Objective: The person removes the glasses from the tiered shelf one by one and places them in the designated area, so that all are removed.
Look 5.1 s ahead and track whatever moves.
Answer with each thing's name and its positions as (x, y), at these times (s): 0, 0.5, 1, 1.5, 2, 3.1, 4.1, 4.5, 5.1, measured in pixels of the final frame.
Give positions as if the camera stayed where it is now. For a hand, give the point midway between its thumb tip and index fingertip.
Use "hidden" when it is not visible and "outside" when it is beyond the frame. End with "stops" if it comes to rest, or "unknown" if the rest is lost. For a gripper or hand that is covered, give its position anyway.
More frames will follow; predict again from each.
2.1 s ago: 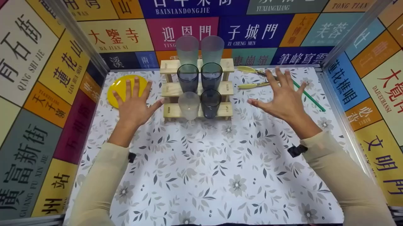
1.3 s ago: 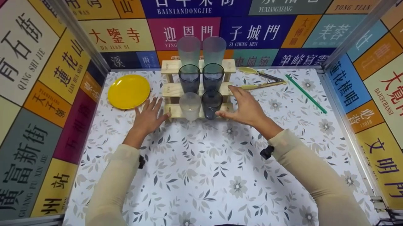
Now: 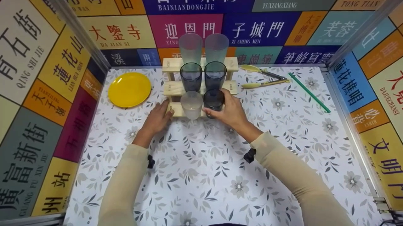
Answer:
dark blue translucent glass: (213, 102) (214, 102) (217, 102) (231, 100) (248, 98) (258, 96) stops
right hand: (215, 97) (215, 96) (218, 96) (232, 94) (249, 91) (260, 87) stops

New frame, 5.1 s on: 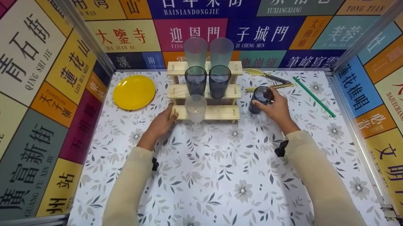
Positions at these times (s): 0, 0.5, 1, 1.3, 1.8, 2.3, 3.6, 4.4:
right hand: (264, 91) (264, 91) (266, 89) (266, 85) (256, 85) (243, 91) (210, 106) (199, 103)

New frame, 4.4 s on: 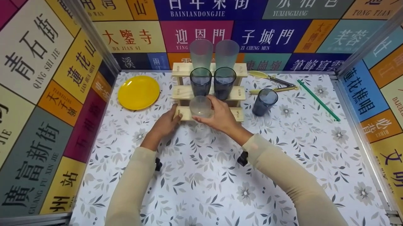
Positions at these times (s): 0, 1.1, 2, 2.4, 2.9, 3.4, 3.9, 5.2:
frosted clear glass: (201, 109) (203, 109) (220, 108) (229, 108) (238, 109) (248, 109) (256, 111) (278, 114)
right hand: (203, 104) (205, 103) (222, 103) (230, 103) (240, 103) (250, 104) (258, 106) (280, 108)

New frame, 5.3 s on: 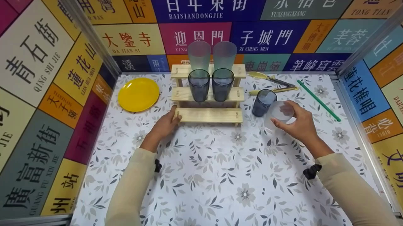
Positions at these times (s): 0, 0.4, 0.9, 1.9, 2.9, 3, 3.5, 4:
frosted clear glass: (279, 114) (285, 112) (286, 107) (285, 105) stops
right hand: (281, 108) (287, 105) (289, 100) (288, 96) (287, 95) (287, 94) (289, 94) (293, 92)

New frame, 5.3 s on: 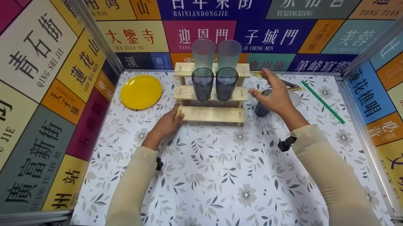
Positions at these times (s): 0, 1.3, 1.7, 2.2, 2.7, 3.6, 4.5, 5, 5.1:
dark blue translucent glass: (226, 83) (226, 83) (226, 84) (227, 84) (235, 85) (253, 93) (261, 104) (264, 108) (265, 109)
right hand: (259, 77) (229, 75) (227, 74) (228, 75) (235, 77) (254, 85) (262, 96) (265, 101) (266, 102)

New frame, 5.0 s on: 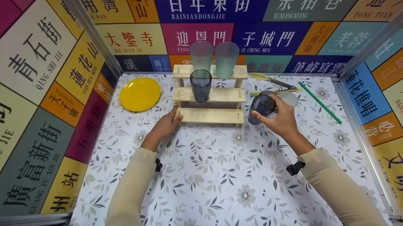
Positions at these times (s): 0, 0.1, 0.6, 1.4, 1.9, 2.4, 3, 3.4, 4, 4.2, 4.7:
dark blue translucent glass: (261, 109) (262, 110) (267, 114) (270, 120) (269, 120) stops
right hand: (263, 102) (263, 103) (269, 108) (272, 113) (272, 113) (271, 112) (271, 113) (275, 107) (272, 92) (266, 87) (238, 84)

